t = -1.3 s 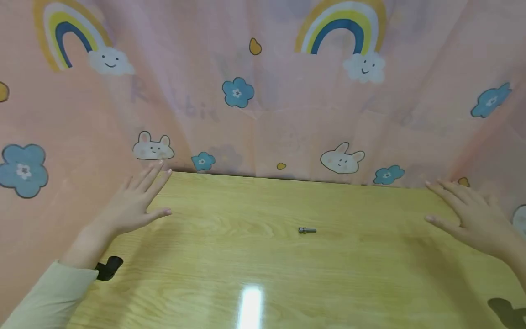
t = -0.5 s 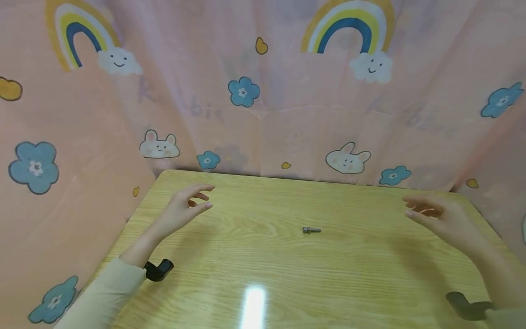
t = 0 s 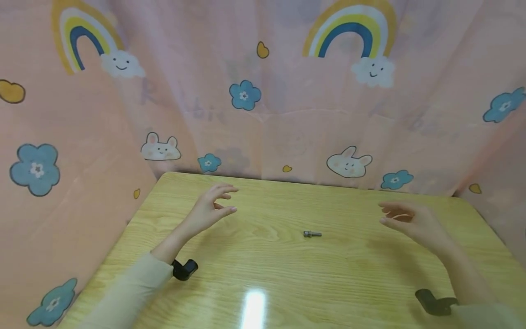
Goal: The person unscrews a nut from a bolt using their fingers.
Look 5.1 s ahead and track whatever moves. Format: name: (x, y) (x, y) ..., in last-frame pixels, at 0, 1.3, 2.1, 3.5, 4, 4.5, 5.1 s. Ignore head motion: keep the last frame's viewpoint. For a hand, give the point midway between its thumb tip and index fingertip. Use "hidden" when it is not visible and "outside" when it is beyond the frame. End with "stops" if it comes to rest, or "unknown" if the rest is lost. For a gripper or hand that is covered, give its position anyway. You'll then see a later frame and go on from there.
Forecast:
silver metal bolt: (312, 234) (312, 234) (310, 234) (312, 227) (304, 225) (295, 221) (299, 216)
small silver hex nut: (310, 234) (310, 234) (309, 234) (310, 227) (301, 226) (295, 221) (296, 216)
left hand: (246, 198) (305, 222) (314, 231) (316, 226) (307, 226) (301, 223) (302, 217)
right hand: (386, 211) (330, 218) (317, 228) (316, 228) (307, 216) (302, 219) (303, 216)

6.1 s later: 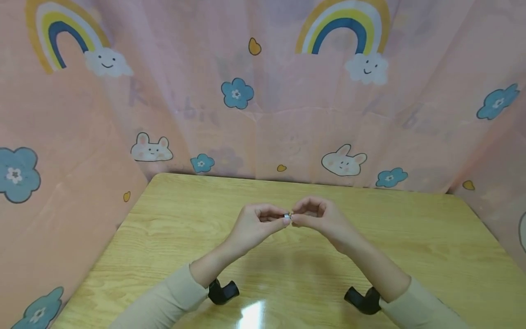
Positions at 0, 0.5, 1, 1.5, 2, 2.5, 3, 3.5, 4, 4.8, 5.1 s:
silver metal bolt: (291, 216) (287, 215) (293, 217) (293, 216) (293, 215) (294, 215) (288, 214) (292, 218) (293, 222) (293, 225) (294, 226)
small silver hex nut: (291, 216) (290, 215) (289, 217) (289, 217) (289, 215) (290, 215) (291, 214) (295, 218) (297, 222) (297, 225) (297, 226)

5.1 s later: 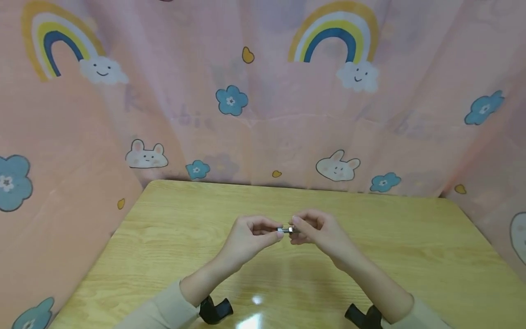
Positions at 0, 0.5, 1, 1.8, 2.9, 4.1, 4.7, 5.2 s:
silver metal bolt: (288, 230) (287, 229) (288, 228) (289, 219) (287, 220) (288, 220) (288, 213) (289, 212)
small silver hex nut: (291, 230) (292, 229) (293, 228) (290, 219) (292, 221) (294, 221) (295, 213) (294, 212)
left hand: (291, 230) (291, 230) (291, 229) (288, 219) (289, 220) (293, 221) (290, 214) (289, 213)
right hand: (296, 223) (296, 223) (296, 224) (298, 215) (295, 216) (299, 217) (301, 212) (299, 211)

